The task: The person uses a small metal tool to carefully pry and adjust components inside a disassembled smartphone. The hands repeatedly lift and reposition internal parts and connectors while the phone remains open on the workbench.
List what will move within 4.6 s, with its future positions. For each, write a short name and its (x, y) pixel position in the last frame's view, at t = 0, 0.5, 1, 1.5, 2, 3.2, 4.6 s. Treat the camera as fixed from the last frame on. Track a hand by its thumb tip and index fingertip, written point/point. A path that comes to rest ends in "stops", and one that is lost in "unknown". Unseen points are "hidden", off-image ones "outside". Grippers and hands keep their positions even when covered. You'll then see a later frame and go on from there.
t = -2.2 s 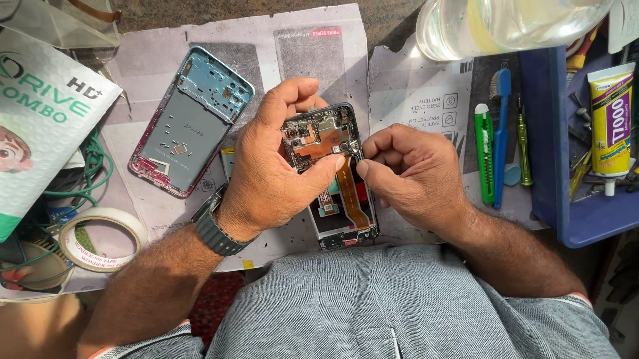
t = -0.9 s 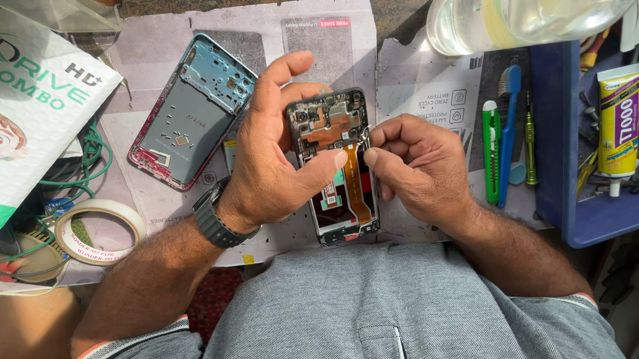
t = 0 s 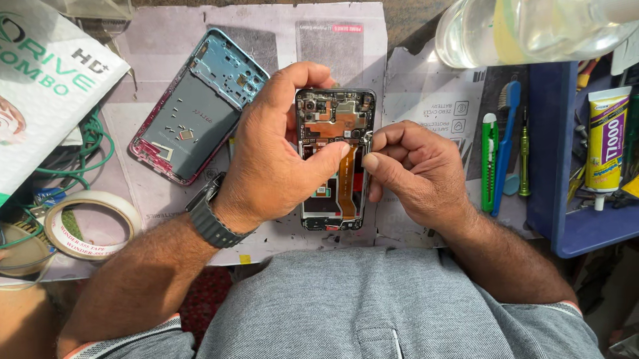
left hand: (343, 146)/(324, 74) (348, 148)/(310, 55) (353, 159)/(339, 70) (352, 160)/(340, 74) (353, 160)/(338, 80) (359, 167)/(336, 72) (361, 166)/(337, 72)
right hand: (374, 160)/(370, 150) (374, 164)/(371, 154) (384, 160)/(398, 132) (385, 154)/(385, 143) (389, 148)/(390, 142) (382, 154)/(388, 145) (389, 144)/(397, 130)

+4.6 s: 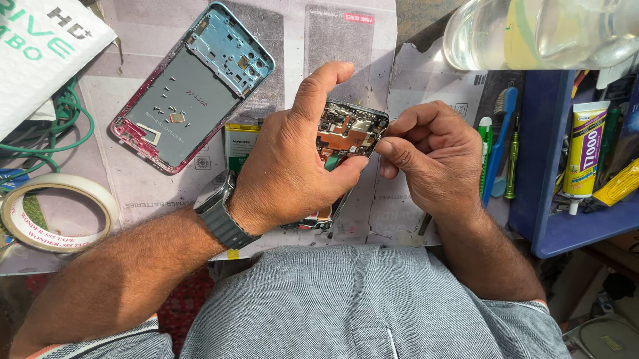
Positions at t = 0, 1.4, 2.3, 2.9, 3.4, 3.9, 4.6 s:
left hand: (362, 163)/(347, 64) (355, 165)/(341, 69) (331, 142)/(333, 64) (321, 133)/(318, 63) (318, 140)/(322, 66) (321, 138)/(324, 61) (329, 151)/(339, 76)
right hand: (389, 143)/(397, 129) (385, 145)/(396, 131) (383, 145)/(387, 137) (390, 159)/(398, 151) (386, 163)/(396, 152) (387, 155)/(390, 147) (381, 148)/(384, 137)

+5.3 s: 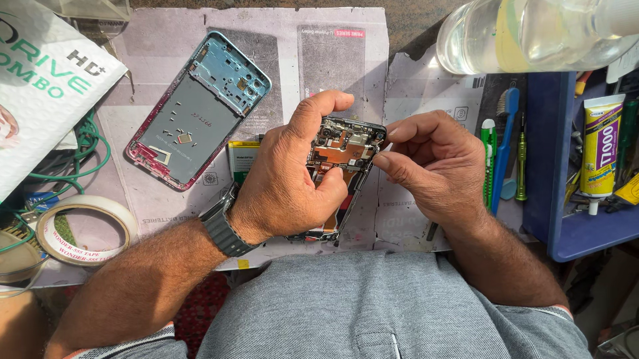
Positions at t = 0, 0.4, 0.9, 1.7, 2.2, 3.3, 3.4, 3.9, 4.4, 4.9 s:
opened smartphone with exposed circuit board: (336, 177) (338, 180) (337, 183) (332, 189) (330, 191) (334, 195) (334, 195) (334, 198) stops
left hand: (334, 169)/(344, 95) (336, 171)/(347, 97) (340, 173)/(350, 106) (361, 156)/(357, 135) (360, 155)/(355, 138) (340, 149)/(358, 141) (344, 150)/(360, 144) (362, 161)/(356, 151) (363, 162)/(358, 151) (354, 161)/(357, 153)
right hand: (385, 160)/(397, 138) (385, 163)/(399, 140) (386, 161)/(401, 139) (375, 167)/(390, 145) (374, 168)/(387, 145) (379, 168)/(389, 145) (378, 169)/(389, 147) (375, 174)/(386, 150) (375, 170)/(385, 145) (374, 171)/(383, 145)

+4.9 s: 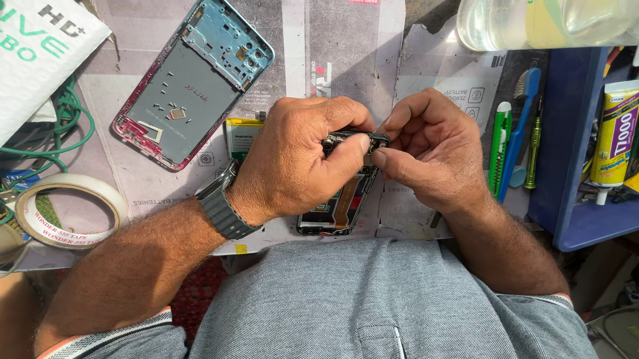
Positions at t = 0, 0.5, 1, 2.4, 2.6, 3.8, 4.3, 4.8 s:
left hand: (363, 141)/(366, 133) (367, 148)/(365, 134) (367, 147)/(363, 136) (363, 144)/(363, 132) (363, 143)/(362, 131) (357, 151)/(355, 133) (358, 151)/(352, 137) (354, 154)/(355, 136)
right hand: (382, 153)/(392, 125) (380, 156)/(392, 127) (377, 158)/(389, 127) (377, 162)/(388, 134) (375, 161)/(387, 134) (370, 169)/(379, 142) (368, 160)/(379, 138) (371, 161)/(382, 138)

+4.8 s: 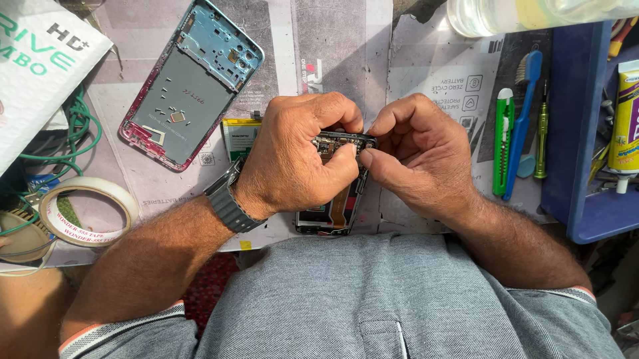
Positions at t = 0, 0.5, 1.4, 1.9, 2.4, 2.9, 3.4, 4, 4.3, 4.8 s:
opened smartphone with exposed circuit board: (333, 183) (335, 183) (341, 182) (344, 182) (342, 182) (342, 180) (347, 182) (342, 182) stops
left hand: (348, 149)/(349, 131) (352, 150)/(352, 132) (358, 148)/(358, 129) (357, 148)/(361, 129) (362, 145)/(361, 128) (362, 145)/(358, 128) (362, 148)/(363, 129) (360, 147)/(358, 131) stops
right hand: (367, 156)/(377, 132) (368, 157)/(378, 133) (374, 154)/(385, 128) (377, 152)/(388, 125) (376, 152)/(388, 126) (376, 149)/(389, 126) (379, 149)/(393, 125) (376, 156)/(387, 129) (375, 158)/(386, 129) (372, 153)/(385, 129)

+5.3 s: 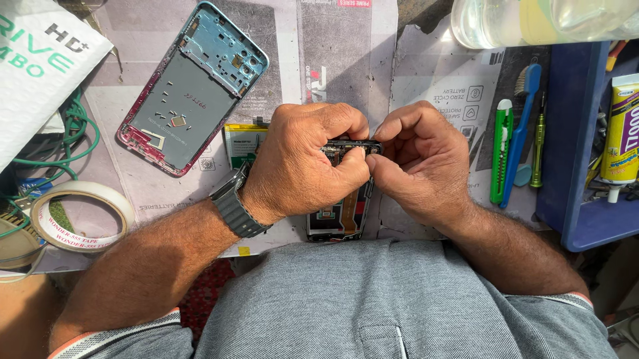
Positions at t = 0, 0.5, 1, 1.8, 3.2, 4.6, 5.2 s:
left hand: (362, 153)/(359, 138) (359, 143)/(355, 130) (351, 138)/(351, 128) (360, 147)/(357, 133) (358, 155)/(358, 137) (355, 154)/(357, 139) (353, 153)/(354, 140)
right hand: (372, 159)/(385, 137) (369, 150)/(379, 127) (368, 163)/(374, 123) (378, 157)/(392, 130) (378, 160)/(390, 135) (377, 165)/(389, 138) (373, 166)/(386, 139)

